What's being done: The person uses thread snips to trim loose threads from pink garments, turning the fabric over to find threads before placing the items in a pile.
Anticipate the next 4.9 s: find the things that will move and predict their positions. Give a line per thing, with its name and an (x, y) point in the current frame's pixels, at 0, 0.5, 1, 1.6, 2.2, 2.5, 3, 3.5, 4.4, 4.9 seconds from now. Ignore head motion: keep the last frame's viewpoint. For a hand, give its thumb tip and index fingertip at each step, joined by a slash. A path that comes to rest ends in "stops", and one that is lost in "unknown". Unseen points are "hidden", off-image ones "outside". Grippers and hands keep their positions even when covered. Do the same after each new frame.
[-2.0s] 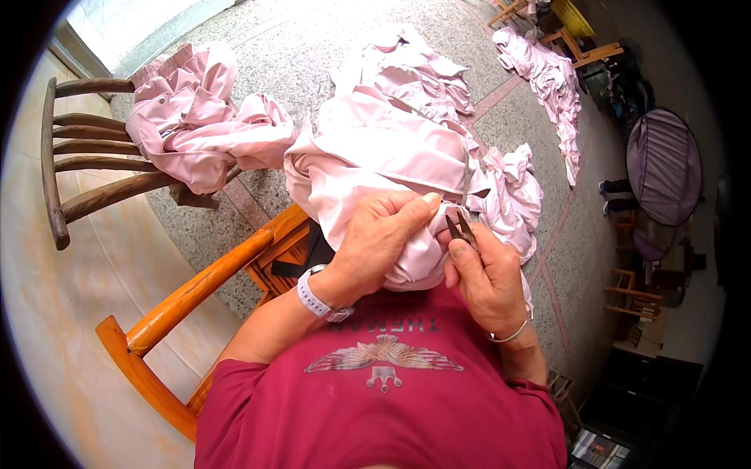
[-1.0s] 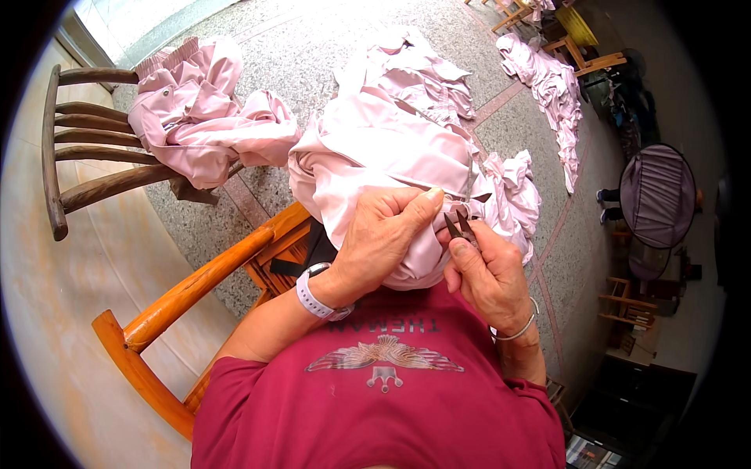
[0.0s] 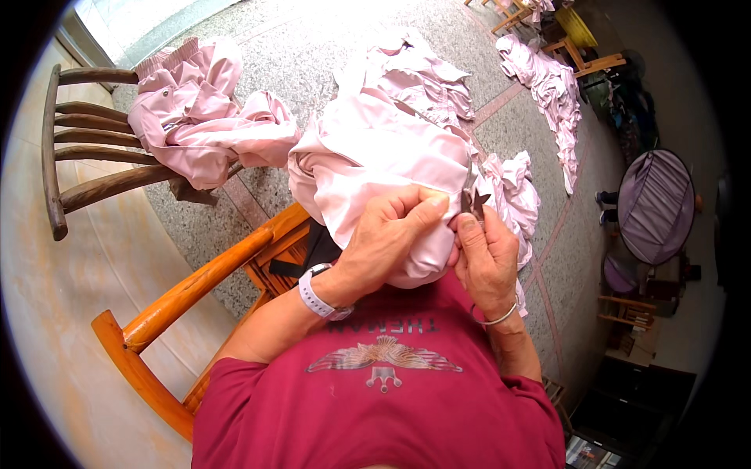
dark metal thread snips: (472, 209) (471, 233) (468, 238) (468, 237) (466, 225) (475, 227) (469, 244) stops
left hand: (438, 197)/(447, 220) (440, 210)/(445, 215) stops
right hand: (466, 214)/(453, 224) (466, 241)/(450, 246) (463, 246)/(445, 247) (463, 246)/(446, 247) (460, 234)/(448, 241) (469, 235)/(453, 247) (464, 252)/(450, 253) (464, 252)/(449, 255) (466, 250)/(457, 263) (463, 250)/(451, 263)

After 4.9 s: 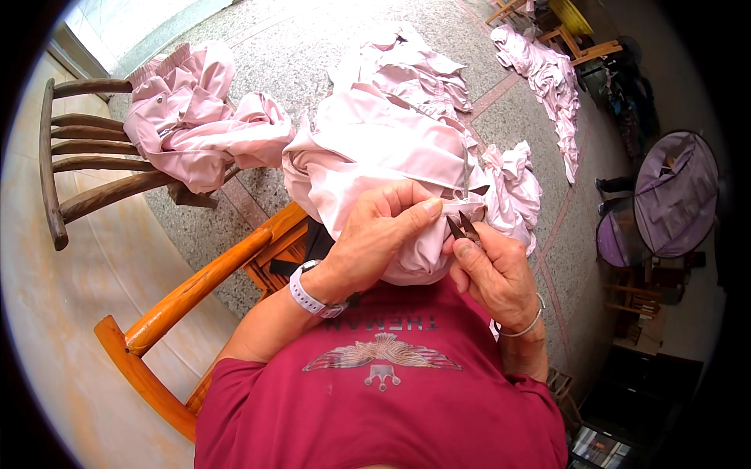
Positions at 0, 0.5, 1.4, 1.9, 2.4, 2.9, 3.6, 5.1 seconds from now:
dark metal thread snips: (465, 233) (470, 211) (477, 223) (469, 243) (468, 242) (467, 215) (484, 240) (465, 238)
left hand: (435, 202)/(442, 210) (436, 203)/(441, 213) (435, 211)/(438, 218) (440, 216)/(446, 225) (440, 217)/(444, 224) (437, 203)/(441, 213) (432, 209)/(429, 214) (436, 225)/(441, 219)
right hand: (460, 243)/(449, 256) (464, 216)/(450, 235) (460, 228)/(462, 232) (470, 249)/(450, 258) (467, 247)/(448, 256) (451, 222)/(447, 230) (457, 238)/(467, 234) (464, 244)/(449, 254)

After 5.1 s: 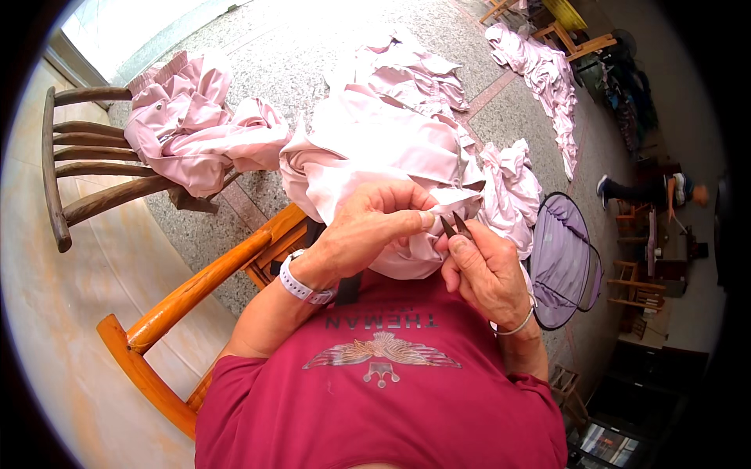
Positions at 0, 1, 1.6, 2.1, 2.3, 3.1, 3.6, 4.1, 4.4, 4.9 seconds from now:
dark metal thread snips: (459, 232) (463, 232) (461, 234) (461, 234) (456, 226) (470, 228) (464, 236) (463, 237) (463, 236) (473, 204)
left hand: (429, 220)/(434, 214) (430, 206)/(435, 213) (430, 208)/(433, 221) (433, 210)/(435, 223) (437, 218)/(441, 229) (439, 213)/(438, 214) (438, 220)/(440, 221) (440, 224)/(442, 222) (438, 224)/(442, 222) (444, 232)/(446, 229)
right hand: (458, 237)/(443, 249) (460, 239)/(449, 253) (459, 239)/(447, 253) (459, 242)/(448, 257) (452, 233)/(443, 249) (465, 233)/(460, 245) (461, 245)/(457, 244) (459, 248)/(457, 244) (459, 242)/(455, 246) (469, 209)/(457, 234)

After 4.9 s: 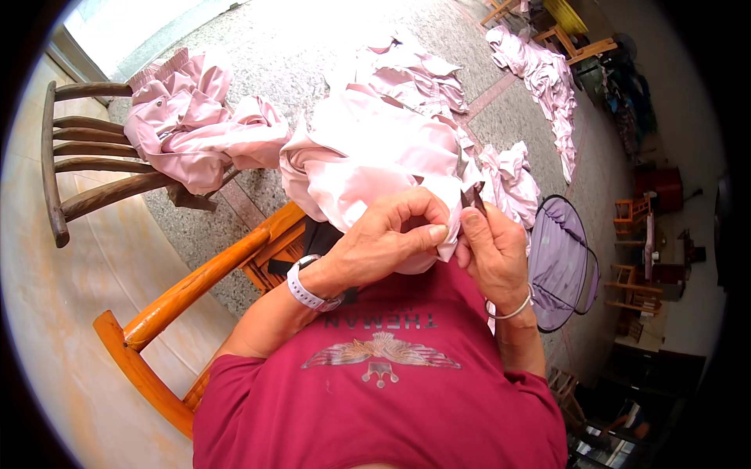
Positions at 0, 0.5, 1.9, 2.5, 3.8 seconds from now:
dark metal thread snips: (473, 203) (464, 231) (490, 204) (503, 196) (468, 243)
left hand: (444, 230)/(446, 228) (434, 219)/(441, 220) (423, 216)/(426, 205) (418, 207)/(429, 193) (438, 221)/(439, 224)
right hand: (468, 208)/(457, 233) (460, 238)/(458, 260) (467, 205)/(467, 208) (475, 200)/(477, 204) (466, 253)/(453, 246)

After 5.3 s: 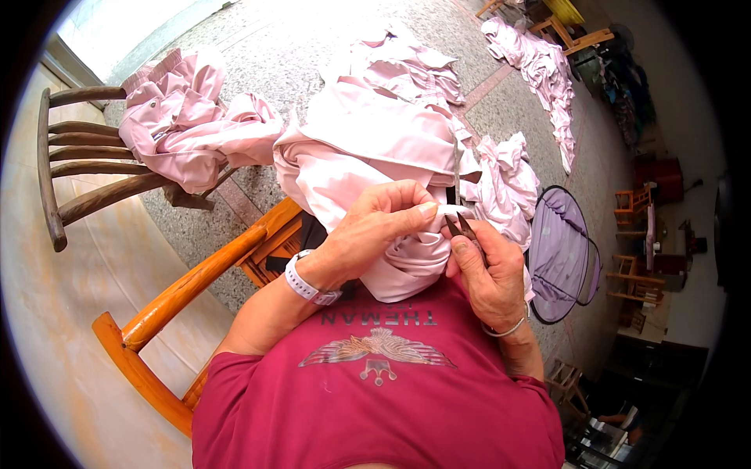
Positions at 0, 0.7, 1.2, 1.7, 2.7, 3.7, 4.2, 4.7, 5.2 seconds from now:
dark metal thread snips: (464, 233) (467, 228) (466, 233) (467, 233) (462, 234) (459, 219) (467, 210) (455, 228) (456, 227)
right hand: (457, 239)/(448, 229) (464, 235)/(447, 229) (464, 241)/(447, 229) (465, 241)/(448, 227) (459, 244)/(447, 244) (453, 228)/(441, 228) (458, 219)/(445, 222) (454, 235)/(440, 235) (454, 237)/(441, 235)

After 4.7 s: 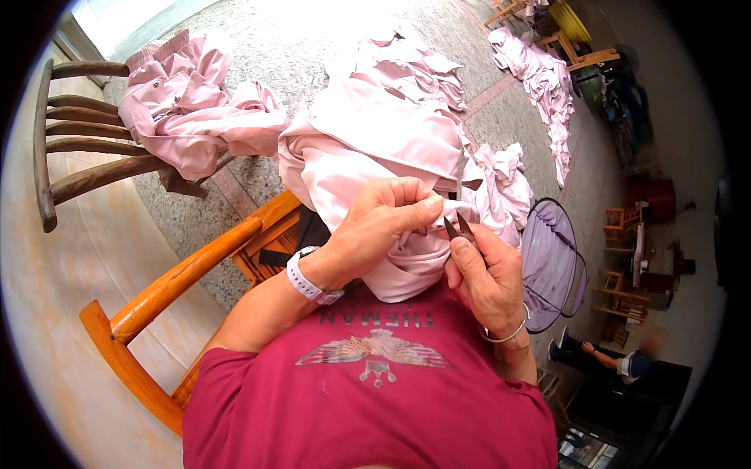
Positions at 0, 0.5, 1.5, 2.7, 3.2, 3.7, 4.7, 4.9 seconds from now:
dark metal thread snips: (460, 233) (460, 232) (474, 221) (498, 203) (464, 228) (492, 227) (504, 204) (494, 200)
left hand: (442, 200)/(437, 214) (440, 201)/(437, 215) (442, 204)/(449, 200) (384, 183)/(405, 158) (408, 167)/(419, 186) (436, 219)/(428, 202) (441, 221)/(439, 212) (441, 213)/(443, 214)
right hand: (458, 240)/(444, 239) (458, 241)/(444, 239) (446, 227)/(449, 218) (469, 221)/(473, 211) (440, 228)/(440, 221) (458, 219)/(471, 225) (479, 200)/(479, 202) (474, 198)/(469, 199)

